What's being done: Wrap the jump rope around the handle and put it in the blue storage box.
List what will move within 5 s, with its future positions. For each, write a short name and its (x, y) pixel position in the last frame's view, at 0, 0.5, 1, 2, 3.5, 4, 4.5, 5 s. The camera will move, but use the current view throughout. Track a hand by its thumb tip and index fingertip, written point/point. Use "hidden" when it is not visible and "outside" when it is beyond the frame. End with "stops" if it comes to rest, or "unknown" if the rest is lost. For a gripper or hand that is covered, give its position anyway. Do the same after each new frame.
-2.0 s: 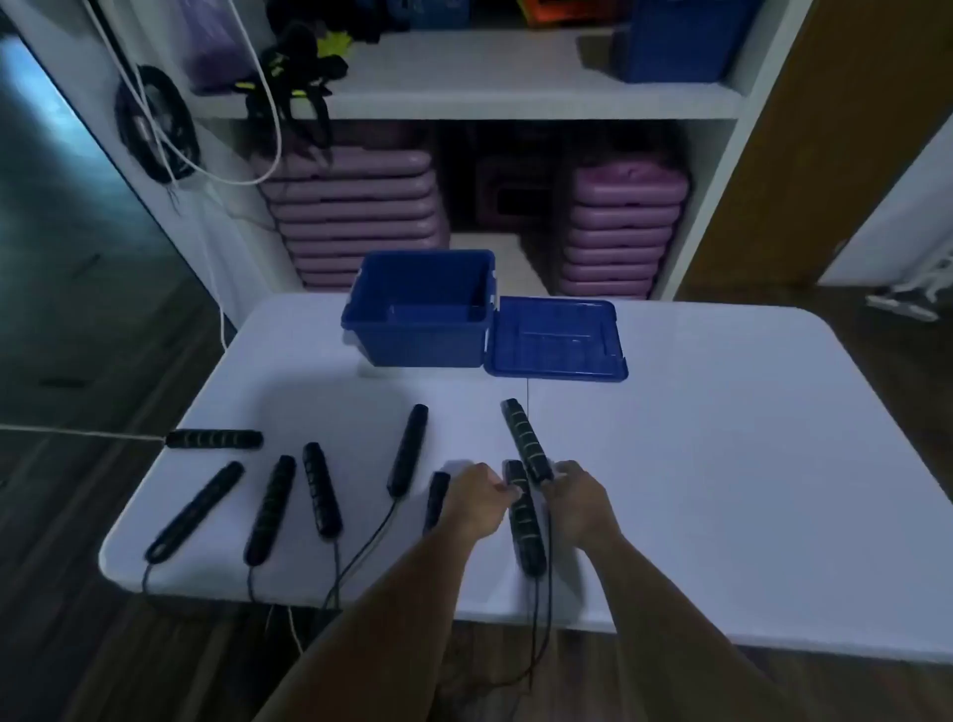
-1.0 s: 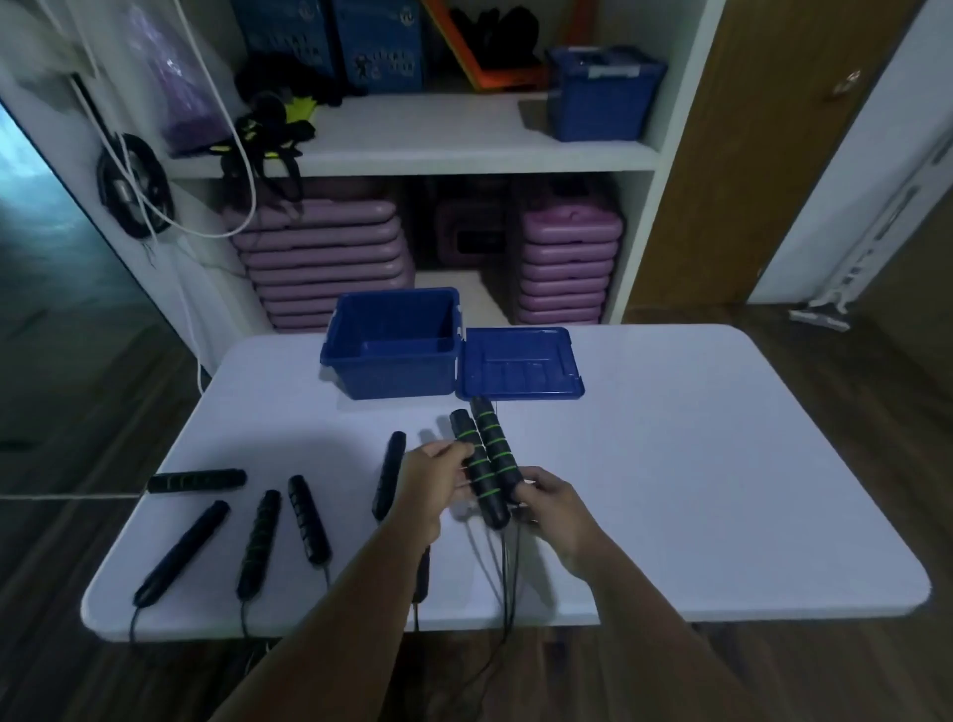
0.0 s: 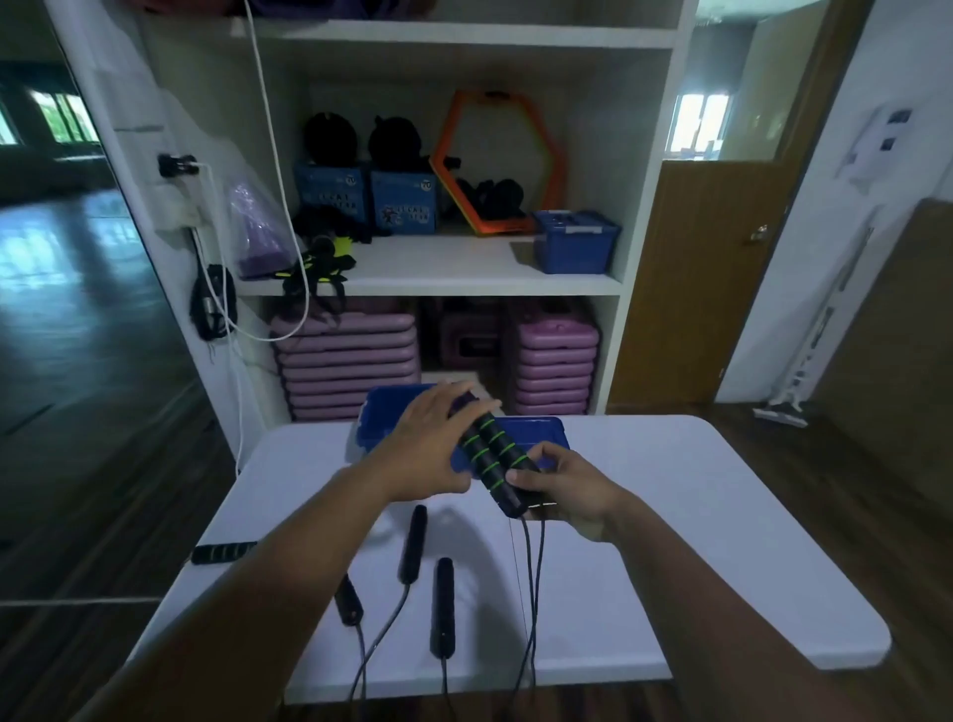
black jump rope with green-striped handles: (497, 460) (489, 404) (456, 346) (492, 457) (521, 373) (468, 357) (528, 418) (517, 332)
left hand: (475, 472)/(495, 400) (467, 423)/(464, 397) (486, 355)/(487, 358) (511, 443)/(482, 457) (490, 407)/(501, 352) (458, 388)/(448, 333) (490, 440)/(508, 378) (488, 362)/(481, 313)
right hand: (505, 478)/(524, 470) (543, 425)/(524, 468) (544, 402)/(539, 435) (542, 394)/(534, 395) (537, 387)/(534, 409) (508, 399)/(505, 416) (528, 376)/(529, 368) (542, 376)/(522, 386)

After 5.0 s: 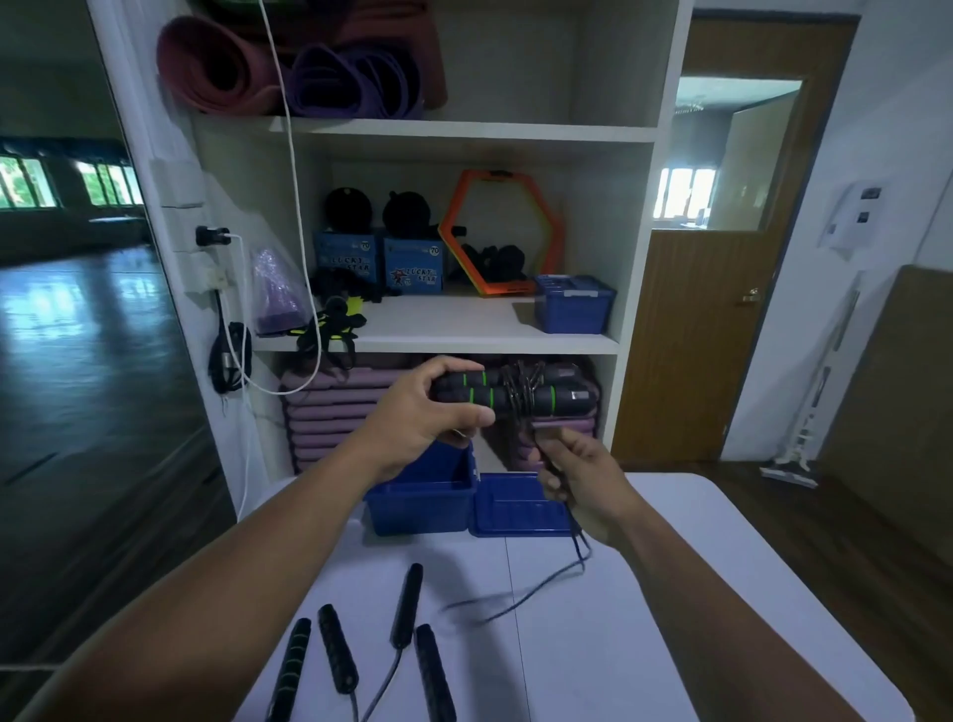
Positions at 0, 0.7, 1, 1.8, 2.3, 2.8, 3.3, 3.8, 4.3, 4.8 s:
black jump rope with green-striped handles: (517, 393) (503, 456) (528, 447) (451, 409) (509, 462) (453, 383) (483, 457) (469, 464) (459, 446) (451, 419)
left hand: (490, 420)/(484, 376) (475, 473)/(489, 417) (487, 471)/(503, 402) (443, 435)/(440, 382) (469, 485)/(482, 413) (454, 402)/(422, 368) (457, 473)/(466, 423) (429, 469)/(460, 414) (461, 416)/(457, 379) (493, 424)/(468, 357)
right hand: (540, 434)/(522, 443) (515, 415)/(513, 420) (535, 402)/(531, 408) (494, 454)/(495, 475) (508, 404)/(508, 414) (483, 472)/(468, 486) (501, 394)/(491, 393) (472, 418)/(471, 430) (483, 403)/(476, 420) (485, 383)/(477, 395)

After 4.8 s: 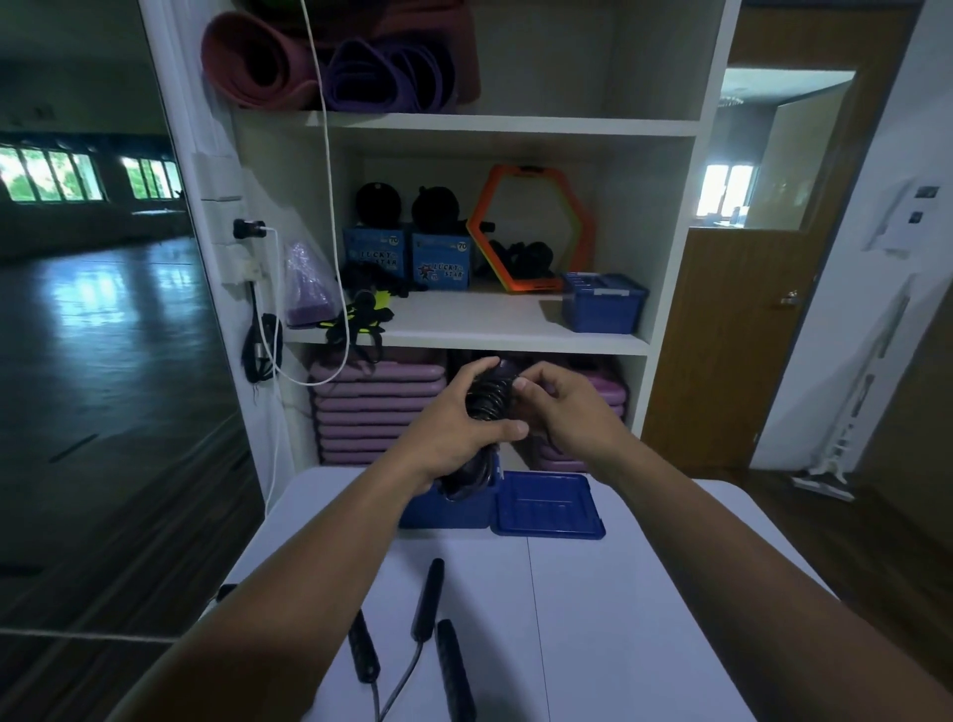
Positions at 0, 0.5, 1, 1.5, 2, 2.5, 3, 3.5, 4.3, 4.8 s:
black jump rope with green-striped handles: (482, 417) (477, 418) (472, 444) (477, 457) (485, 466) (458, 453) (447, 445) (446, 438) (446, 442) (457, 440)
left hand: (525, 423)/(500, 354) (480, 417)/(479, 371) (461, 429)/(477, 372) (492, 424)/(477, 400) (508, 433)/(481, 413) (491, 424)/(480, 367) (471, 412)/(453, 362) (469, 404)/(460, 369) (444, 346)/(470, 378) (452, 351)/(462, 373)
right hand: (518, 382)/(509, 393) (530, 369)/(520, 374) (514, 389)/(505, 401) (508, 402)/(501, 410) (541, 381)/(529, 391) (502, 407)/(509, 412) (479, 412)/(479, 410) (483, 375)/(459, 372) (471, 381)/(462, 366) (474, 372)/(465, 367)

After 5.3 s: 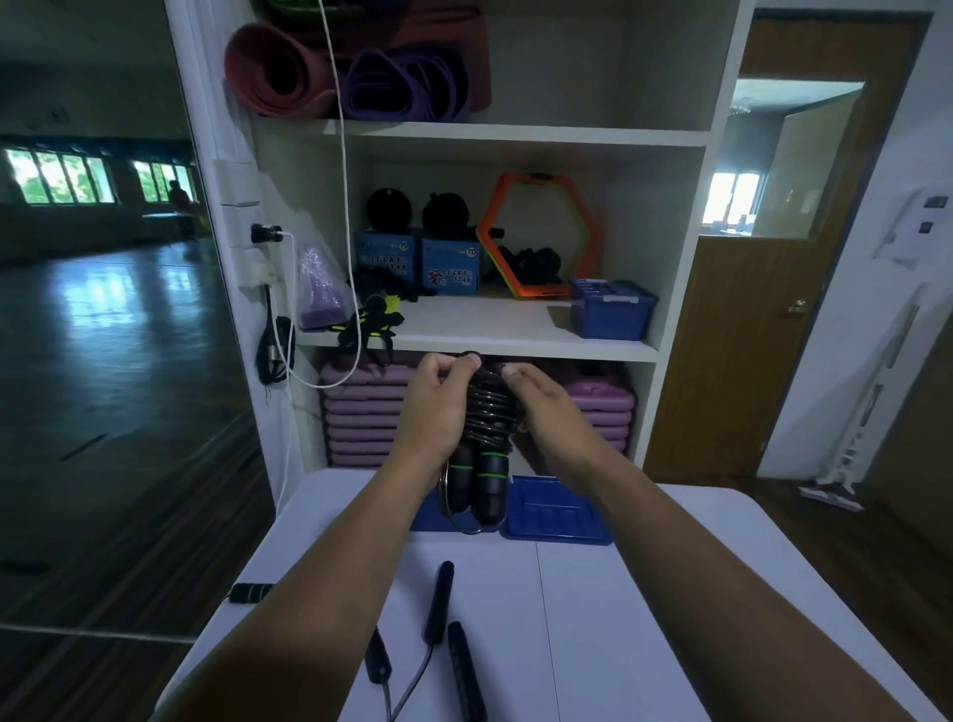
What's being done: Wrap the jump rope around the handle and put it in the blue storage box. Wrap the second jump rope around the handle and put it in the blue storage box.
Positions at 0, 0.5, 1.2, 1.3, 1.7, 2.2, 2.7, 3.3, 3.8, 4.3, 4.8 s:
black jump rope with green-striped handles: (482, 441) (435, 440) (415, 461) (421, 457) (473, 441) (477, 439) (484, 479) (480, 488) (477, 481) stops
left hand: (478, 352)/(477, 370) (415, 362)/(432, 387) (406, 430)/(426, 450) (414, 430)/(430, 449) (472, 444)/(470, 433) (478, 439)/(477, 440) (481, 478)/(474, 478) (473, 496)/(463, 490) (463, 466)/(461, 463) (427, 545)/(427, 541) (446, 609)/(434, 605)
right hand: (503, 368)/(481, 377) (444, 455)/(447, 470) (421, 477)/(420, 484) (428, 475)/(426, 481) (481, 454)/(480, 466) (512, 452)/(515, 463) (507, 486)/(510, 487) (507, 485)/(507, 488) (512, 490)/(508, 492) (479, 586)/(472, 589) (456, 676)/(468, 678)

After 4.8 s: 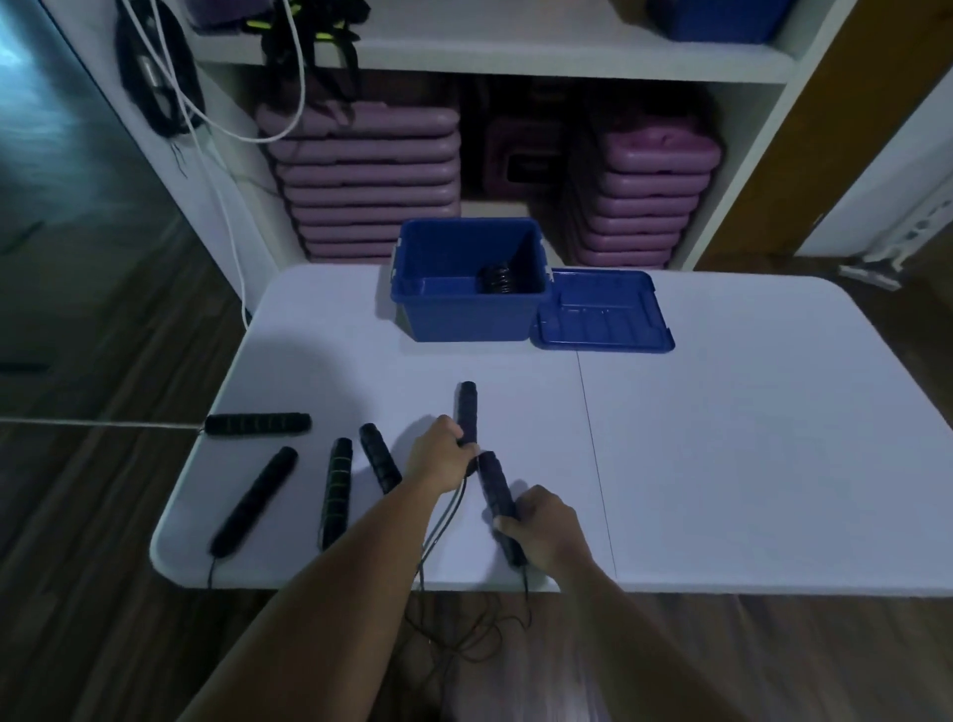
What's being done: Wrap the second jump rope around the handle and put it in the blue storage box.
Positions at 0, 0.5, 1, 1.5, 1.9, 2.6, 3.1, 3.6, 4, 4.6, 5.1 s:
black jump rope with blue-striped handles: (485, 470) (511, 441) (551, 388) (606, 361) (640, 281) (589, 99) (488, 105) (524, 277) (546, 205) (428, 122) (579, 138)
left hand: (476, 444)/(459, 437) (497, 447)/(477, 425) (550, 444)/(528, 416) (563, 360)/(698, 276) (637, 305)/(648, 226) (762, 82)/(766, 103) (612, 38)/(572, 112) (587, 284)/(508, 252) (485, 274)/(541, 157) (399, 171)/(391, 80) (514, 159)/outside
right hand: (494, 517)/(509, 520) (539, 475)/(529, 483) (556, 412)/(531, 410) (630, 394)/(608, 399) (828, 300)/(703, 351) (870, 264)/(818, 318) (739, 355)/(767, 396) (686, 248)/(684, 267) (617, 144)/(593, 169) (565, 176)/(539, 184) (611, 95)/(600, 133)

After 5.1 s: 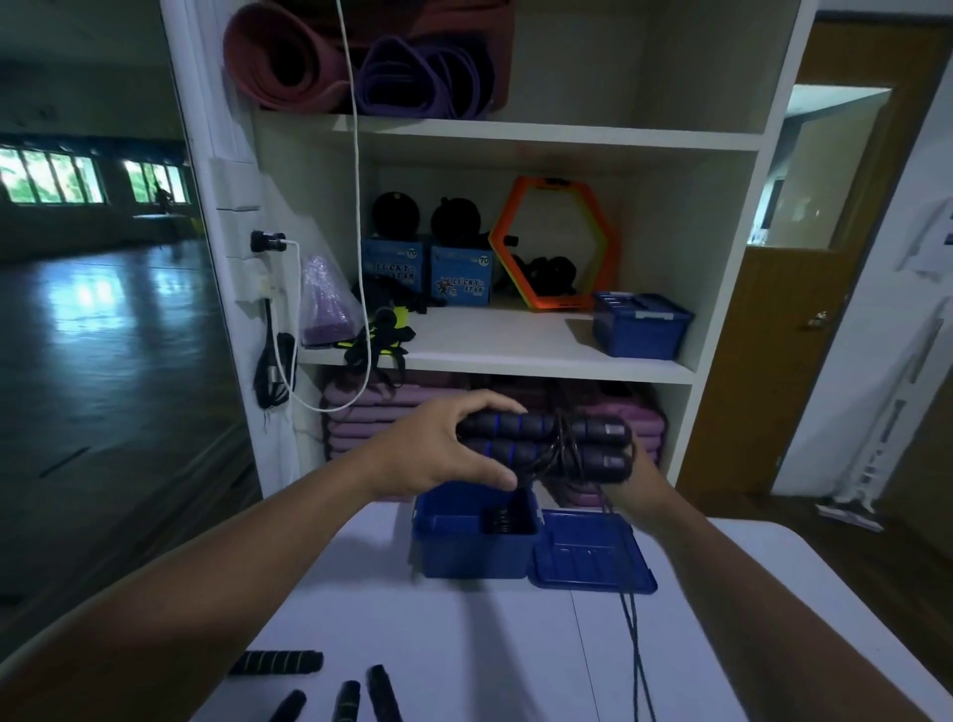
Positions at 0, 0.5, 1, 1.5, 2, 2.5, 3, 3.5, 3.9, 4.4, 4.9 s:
black jump rope with blue-striped handles: (546, 447) (439, 386) (512, 474) (487, 350) (547, 435) (545, 367) (495, 369) (578, 406) (514, 332) (512, 411) (530, 425)
left hand: (511, 485)/(525, 418) (446, 417)/(423, 374) (482, 492)/(496, 431) (488, 366)/(461, 342) (525, 454)/(525, 408) (528, 386)/(512, 350) (487, 390)/(481, 355) (548, 418)/(549, 368) (514, 335)/(488, 314) (494, 423)/(504, 386) (500, 411)/(516, 366)
right hand: (557, 440)/(555, 452) (512, 482)/(499, 487) (538, 422)/(529, 418) (542, 459)/(530, 475) (569, 386)/(561, 389) (556, 403)/(542, 418) (546, 429)/(552, 448) (578, 369)/(576, 380) (538, 415)/(531, 434) (548, 379)/(541, 385) (539, 380)/(534, 395)

